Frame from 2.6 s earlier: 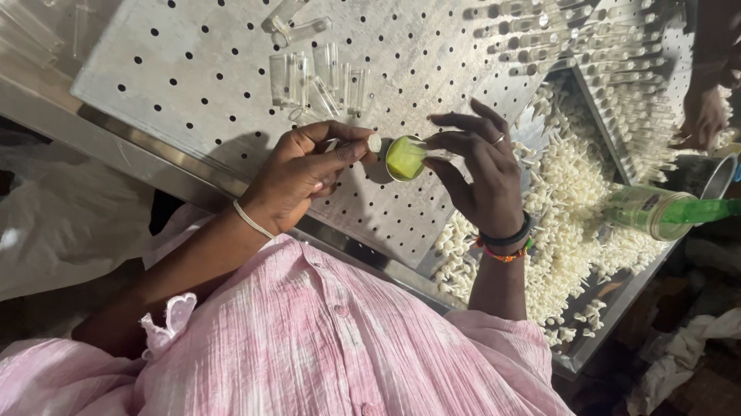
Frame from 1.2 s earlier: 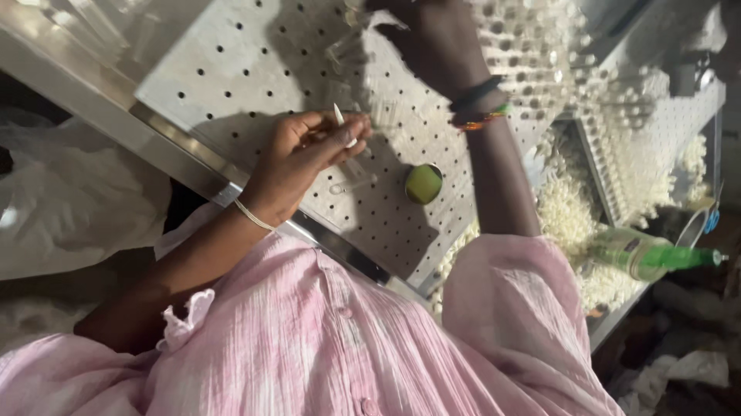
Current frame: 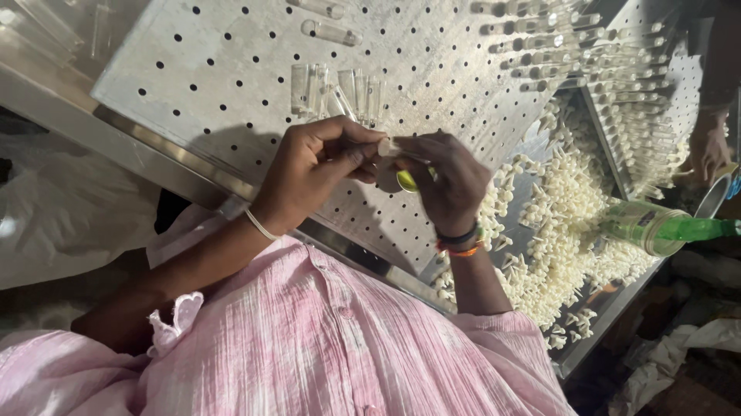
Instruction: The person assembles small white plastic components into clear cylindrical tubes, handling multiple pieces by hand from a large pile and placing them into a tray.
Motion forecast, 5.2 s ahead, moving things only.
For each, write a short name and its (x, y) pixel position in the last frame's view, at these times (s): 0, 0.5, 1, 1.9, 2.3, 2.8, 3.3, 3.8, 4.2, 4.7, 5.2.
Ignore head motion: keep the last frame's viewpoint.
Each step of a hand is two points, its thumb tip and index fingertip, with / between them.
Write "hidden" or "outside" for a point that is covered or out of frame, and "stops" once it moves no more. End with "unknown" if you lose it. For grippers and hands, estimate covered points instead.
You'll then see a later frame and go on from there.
handful of white plastic caps: hidden hidden hidden (498, 195) (504, 216) (435, 167) (362, 151) (382, 168) (377, 178) (355, 152) (345, 152)
clear plastic tube: hidden hidden hidden hidden hidden hidden (443, 41) (455, 166) (457, 169) (499, 68) hidden
white pointed plastic cap: hidden hidden hidden hidden hidden hidden (376, 124) (418, 141) (427, 161) (507, 70) hidden
left hand: (368, 149)/(379, 141) (409, 180)/(375, 72) (416, 178)/(453, 145) (487, 216)/(495, 181) (508, 185)/(510, 197) (447, 133)/(464, 135) (369, 112)/(382, 122) (408, 151)/(411, 138) (408, 165)/(416, 155) (381, 129)/(379, 117) (355, 123)/(370, 125)

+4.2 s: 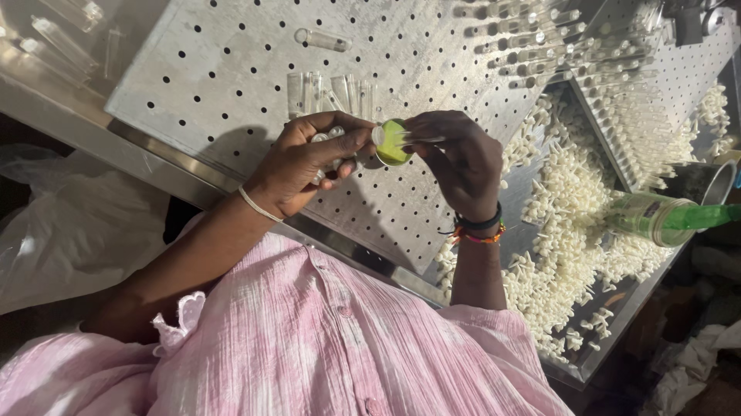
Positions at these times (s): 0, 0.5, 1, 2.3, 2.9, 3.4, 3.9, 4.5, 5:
handful of white plastic caps: (329, 155) (305, 132) (295, 131) (316, 147) (298, 129) (304, 140) (311, 152) (326, 152) (309, 121)
clear plastic tube: (404, 138) (440, 39) hidden hidden hidden hidden hidden hidden hidden
white pointed plastic cap: (377, 135) (447, 40) hidden hidden hidden hidden hidden hidden hidden
clear plastic tube: (323, 40) (323, 40) (323, 40) (391, 137) hidden hidden hidden hidden hidden
white pointed plastic cap: hidden hidden (311, 113) (375, 136) hidden hidden hidden hidden hidden
clear plastic tube: outside outside outside outside outside (334, 9) (403, 141) (410, 154) outside
white pointed plastic cap: hidden hidden hidden hidden (310, 113) (336, 117) (363, 129) (389, 150) hidden
left hand: (356, 139)/(367, 131) (326, 105)/(328, 97) (299, 100)/(318, 104) (356, 148)/(363, 132) (311, 123)/(316, 108) (329, 114)/(343, 110) (350, 137)/(358, 127) (366, 156)/(380, 141) (302, 101)/(312, 78)
right hand: (416, 143)/(424, 133) (420, 46)/(419, 28) outside (392, 140)/(393, 127) outside (357, 23)/outside (406, 154)/(407, 134) (406, 152)/(411, 142) outside

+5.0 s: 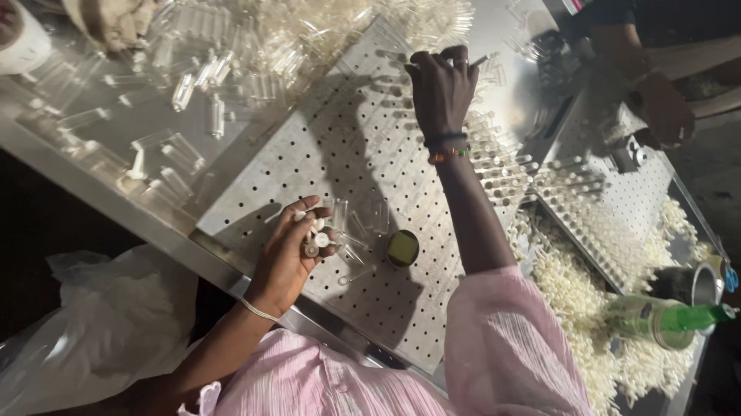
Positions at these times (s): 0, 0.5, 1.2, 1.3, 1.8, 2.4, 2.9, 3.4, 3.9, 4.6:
handful of white plastic caps: (314, 233) (304, 236) (322, 245) (323, 242) (324, 250) (317, 251) (301, 241) (276, 230) (294, 238) hidden
clear plastic tube: hidden hidden (416, 235) (409, 239) (402, 241) (378, 247) hidden hidden hidden hidden
white pointed plastic cap: hidden hidden (333, 227) (336, 224) (354, 238) (363, 246) hidden hidden hidden hidden
clear plastic tube: hidden hidden hidden hidden hidden hidden hidden hidden (324, 207) (398, 247)
white pointed plastic cap: hidden hidden hidden hidden hidden hidden hidden (281, 220) (308, 215) (346, 236)
left hand: (309, 219)/(315, 203) (304, 222)/(312, 214) (329, 229)/(334, 222) (326, 230)/(338, 224) (337, 243)/(346, 230) (350, 250)/(352, 246) (308, 223)/(318, 215) (276, 216)/(289, 207) (296, 218)/(305, 212) (332, 243)/(340, 234)
right hand: (403, 67)/(411, 66) (334, 64)/(335, 39) (408, 238)/(412, 212) (399, 247)/(401, 224) (393, 250)/(399, 234) (375, 245)/(379, 239) (397, 89)/(400, 84) (340, 188)/(336, 177) (331, 212)/(318, 209) (398, 254)/(394, 241)

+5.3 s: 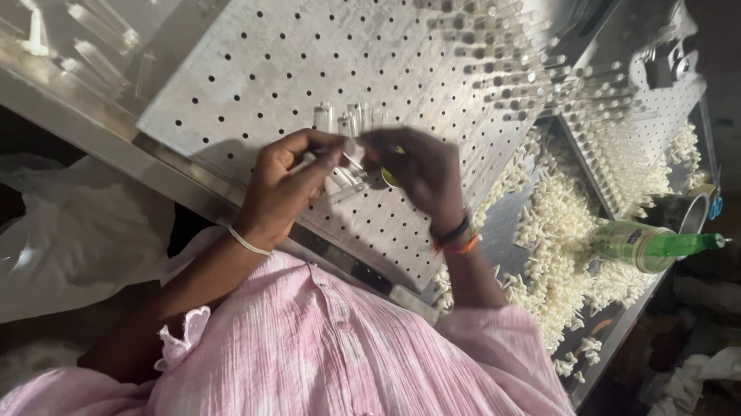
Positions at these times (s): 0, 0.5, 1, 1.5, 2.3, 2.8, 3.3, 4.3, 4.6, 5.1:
clear plastic tube: (323, 118) (323, 118) (323, 118) (375, 122) (394, 161) hidden hidden hidden hidden hidden
white pointed plastic cap: hidden (271, 125) (293, 117) (318, 117) (374, 157) hidden hidden hidden hidden hidden
clear plastic tube: hidden hidden hidden (357, 128) (357, 128) (357, 128) (357, 128) (428, 151) (397, 153) hidden
white pointed plastic cap: hidden hidden hidden hidden hidden hidden (322, 127) (375, 152) (378, 158) hidden
left hand: (343, 164)/(349, 151) (281, 126)/(276, 106) (297, 132)/(296, 114) (316, 129)/(320, 116) (355, 162)/(367, 151) (309, 113)/(312, 115) (310, 132)/(321, 119) (355, 156)/(368, 145) (359, 164)/(371, 154) (323, 139)/(310, 96)

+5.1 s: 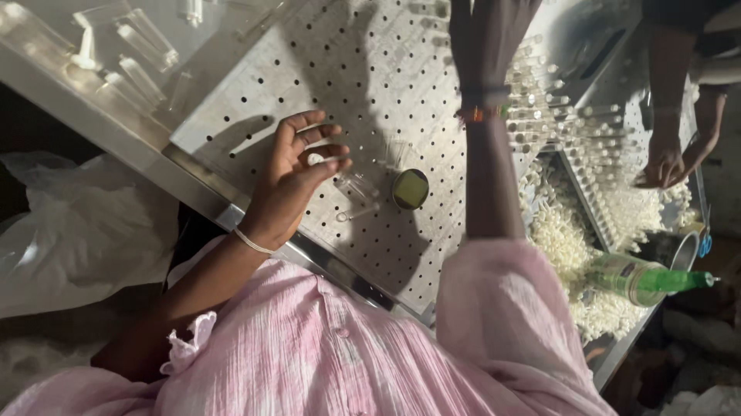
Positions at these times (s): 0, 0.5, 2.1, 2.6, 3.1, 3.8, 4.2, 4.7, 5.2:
clear plastic tube: (382, 139) (382, 139) (375, 123) hidden hidden hidden hidden hidden hidden
white pointed plastic cap: (315, 159) (319, 145) (350, 127) hidden hidden hidden hidden hidden hidden
handful of clear plastic tubes: hidden hidden hidden hidden hidden outside outside (449, 63) (460, 84)
left hand: (333, 158)/(322, 117) (324, 155)/(315, 127) (348, 151)/(356, 135) (320, 129)/(326, 126) (292, 39)/(289, 32) outside outside (414, 58)/(437, 67) (468, 174)/(486, 154)

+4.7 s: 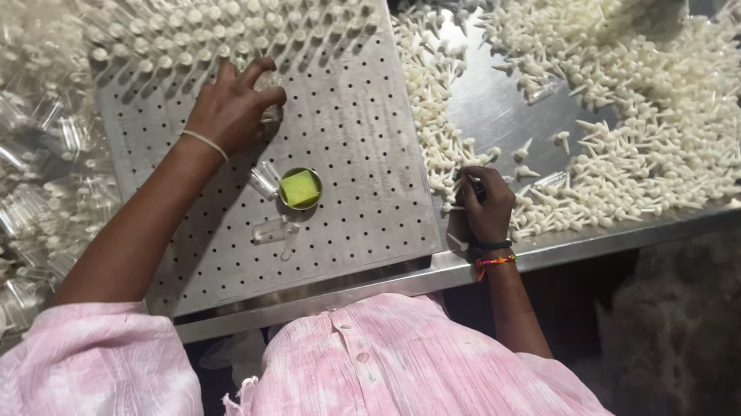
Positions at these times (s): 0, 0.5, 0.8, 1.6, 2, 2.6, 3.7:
handful of white plastic caps: hidden hidden (443, 110) (464, 104) (495, 90) (361, 167) (244, 237)
left hand: (255, 117)/(274, 100) (379, 131)/(377, 96) (441, 164)/(452, 117) (483, 107)/(475, 110) (495, 64)/(515, 72) (353, 139)/(375, 130) (225, 218)/(245, 193)
right hand: (465, 180)/(466, 171) (478, 183)/(480, 173) (480, 181)/(481, 171) (480, 189)/(480, 180) (485, 184)/(484, 175) (498, 168)/(498, 163) (252, 119)/(239, 98)

